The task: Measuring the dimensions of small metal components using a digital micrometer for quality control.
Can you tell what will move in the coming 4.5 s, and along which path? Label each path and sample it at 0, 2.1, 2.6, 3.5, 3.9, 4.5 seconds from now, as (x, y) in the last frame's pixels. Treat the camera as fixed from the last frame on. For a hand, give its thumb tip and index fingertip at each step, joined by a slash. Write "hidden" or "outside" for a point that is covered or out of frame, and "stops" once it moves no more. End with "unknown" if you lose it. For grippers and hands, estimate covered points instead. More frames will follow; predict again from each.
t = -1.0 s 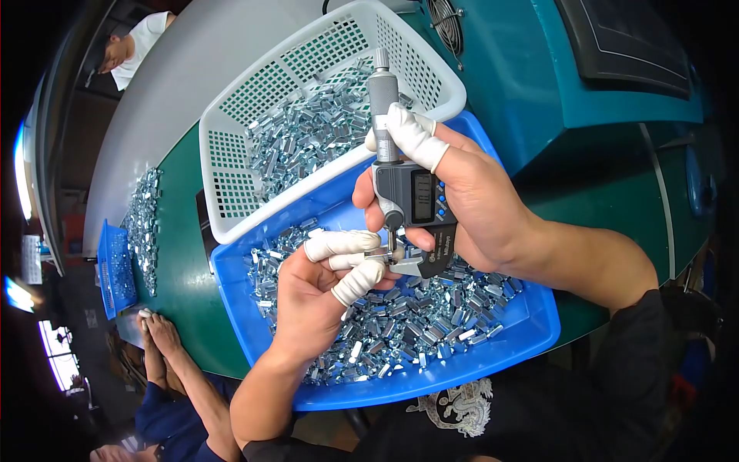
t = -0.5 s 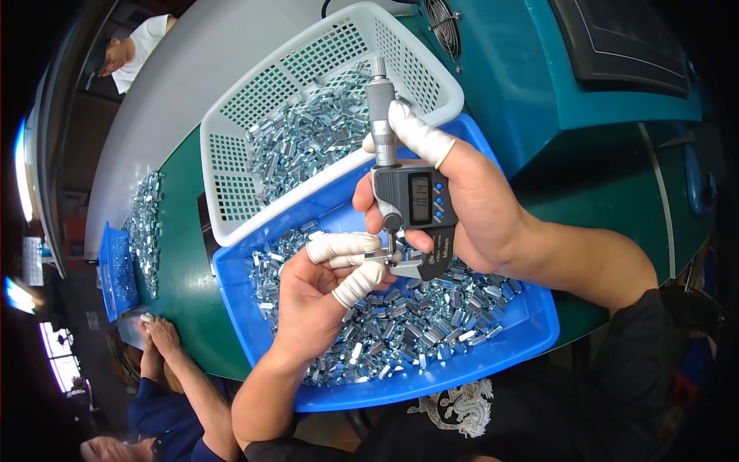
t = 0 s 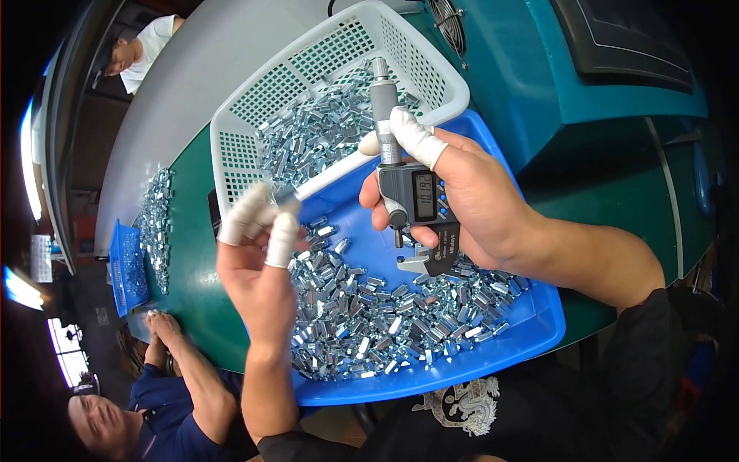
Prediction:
left hand: (304, 223)/(282, 193) (382, 264)/(383, 239) (383, 268)/(379, 241) (306, 229)/(281, 195) (350, 278)/(359, 257) (372, 265)/(363, 241)

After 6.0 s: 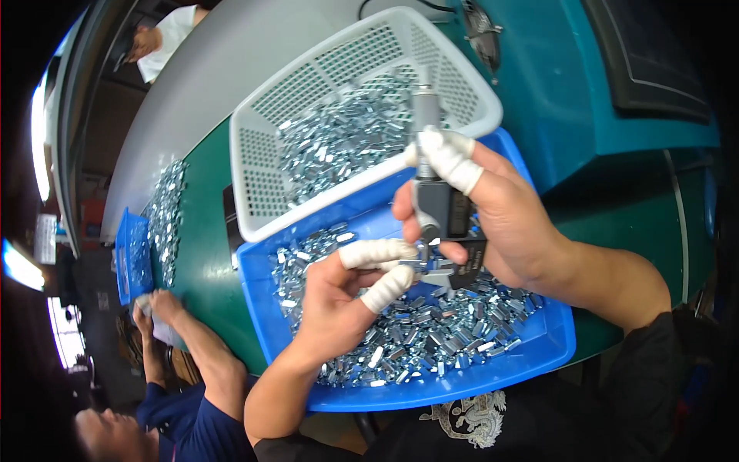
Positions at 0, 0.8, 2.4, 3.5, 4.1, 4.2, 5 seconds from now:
digital micrometer: (440, 206) (457, 195) (440, 207) (438, 201) (440, 203) stops
small metal hex standoff: hidden hidden (391, 254) (409, 264) (409, 267) (410, 267) hidden
left hand: (405, 279)/(407, 249) (417, 293)/(409, 264) (396, 271)/(395, 242) (402, 277)/(405, 249) (402, 281)/(403, 251) (402, 283)/(403, 253) (374, 290)/(369, 267)
right hand: (438, 131)/(412, 166) (458, 114)/(412, 147) (438, 124)/(397, 167) (442, 127)/(403, 158) (437, 127)/(406, 165) (433, 133)/(405, 170) (432, 134)/(396, 166)

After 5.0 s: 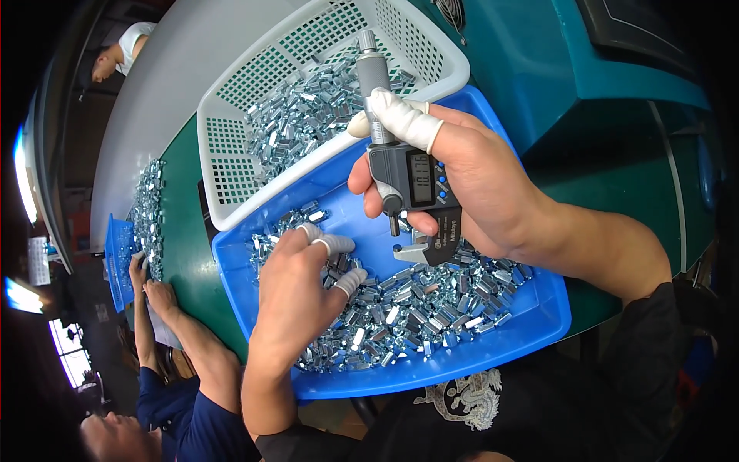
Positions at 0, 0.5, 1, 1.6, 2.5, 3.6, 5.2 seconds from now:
digital micrometer: (401, 174) (404, 174) (403, 171) (403, 173) (406, 176) (422, 171) (403, 173)
small metal hex standoff: hidden hidden hidden hidden hidden (369, 224) (381, 239)
left hand: (352, 269)/(344, 245) (375, 256)/(369, 236) (374, 250)/(375, 222) (377, 257)/(382, 228) (368, 253)/(363, 225) (375, 242)/(372, 212) (380, 254)/(378, 226)
right hand: (389, 96)/(356, 136) (390, 100)/(364, 138) (406, 78)/(359, 127) (401, 90)/(357, 133) (398, 89)/(359, 138) (415, 78)/(370, 127) (405, 79)/(364, 134)

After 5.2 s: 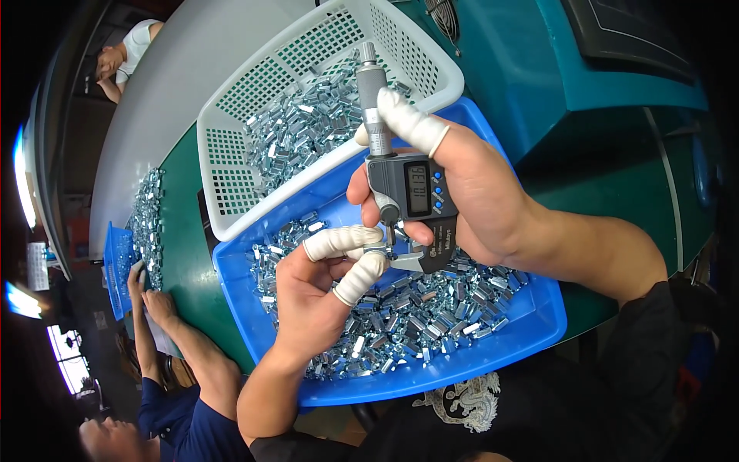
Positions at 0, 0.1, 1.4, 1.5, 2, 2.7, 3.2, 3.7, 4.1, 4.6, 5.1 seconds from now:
digital micrometer: (398, 185) (398, 185) (410, 188) (415, 182) (443, 164) (429, 174) (401, 187) (397, 188) (398, 193) (398, 191) (396, 183)
small metal hex standoff: hidden hidden (364, 240) (375, 237) (412, 229) (408, 238) (381, 251) hidden hidden hidden hidden
small metal hex standoff: hidden hidden hidden hidden hidden hidden hidden hidden hidden (356, 238) (379, 248)
left hand: (377, 263)/(375, 235) (377, 263)/(372, 237) (369, 253)/(366, 229) (374, 253)/(370, 220) (406, 245)/(406, 221) (402, 255)/(400, 234) (377, 267)/(371, 238) (300, 233)/(287, 208) (321, 246)/(309, 228) (359, 248)/(352, 233) (377, 264)/(377, 238)
right hand: (399, 93)/(361, 147) (395, 97)/(358, 148) (407, 97)/(369, 147) (409, 92)/(370, 140) (429, 96)/(394, 110) (413, 94)/(381, 133) (406, 93)/(358, 149) (393, 102)/(359, 153) (394, 98)/(353, 151) (394, 106)/(359, 156) (404, 92)/(351, 146)

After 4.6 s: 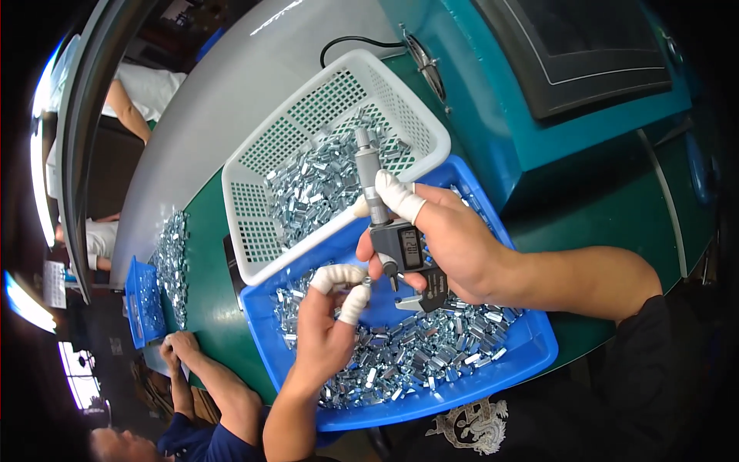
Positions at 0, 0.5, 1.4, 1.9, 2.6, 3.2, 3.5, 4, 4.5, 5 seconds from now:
small metal hex standoff: (366, 283) (385, 292) (386, 295) (388, 296) (396, 294) hidden hidden hidden hidden hidden
small metal hex standoff: hidden hidden hidden hidden hidden hidden hidden (404, 296) (372, 283) (383, 283)
left hand: (368, 292)/(362, 278) (383, 305)/(383, 283) (386, 307)/(382, 284) (388, 310)/(383, 286) (392, 306)/(389, 286) (375, 297)/(361, 277) (415, 324)/(404, 312) (401, 309)/(394, 296) (376, 300)/(368, 281) (384, 297)/(380, 270)

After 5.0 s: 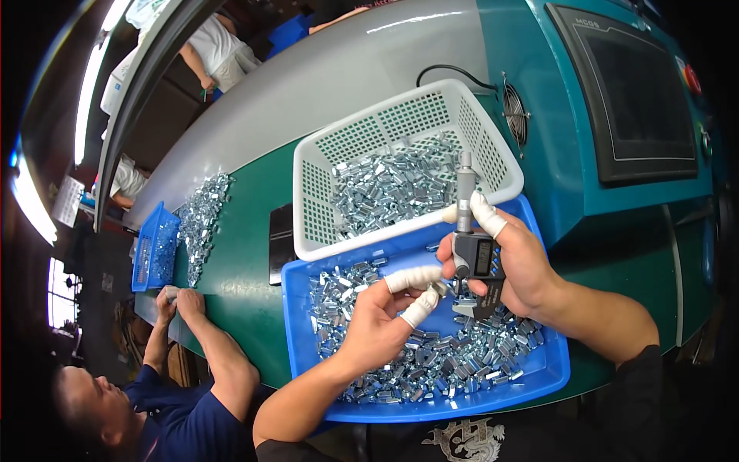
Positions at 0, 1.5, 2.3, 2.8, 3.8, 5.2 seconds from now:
left hand: (438, 300)/(439, 276) (434, 303)/(438, 283) (428, 293)/(419, 272) (445, 337)/(447, 325) (433, 297)/(432, 270) unknown

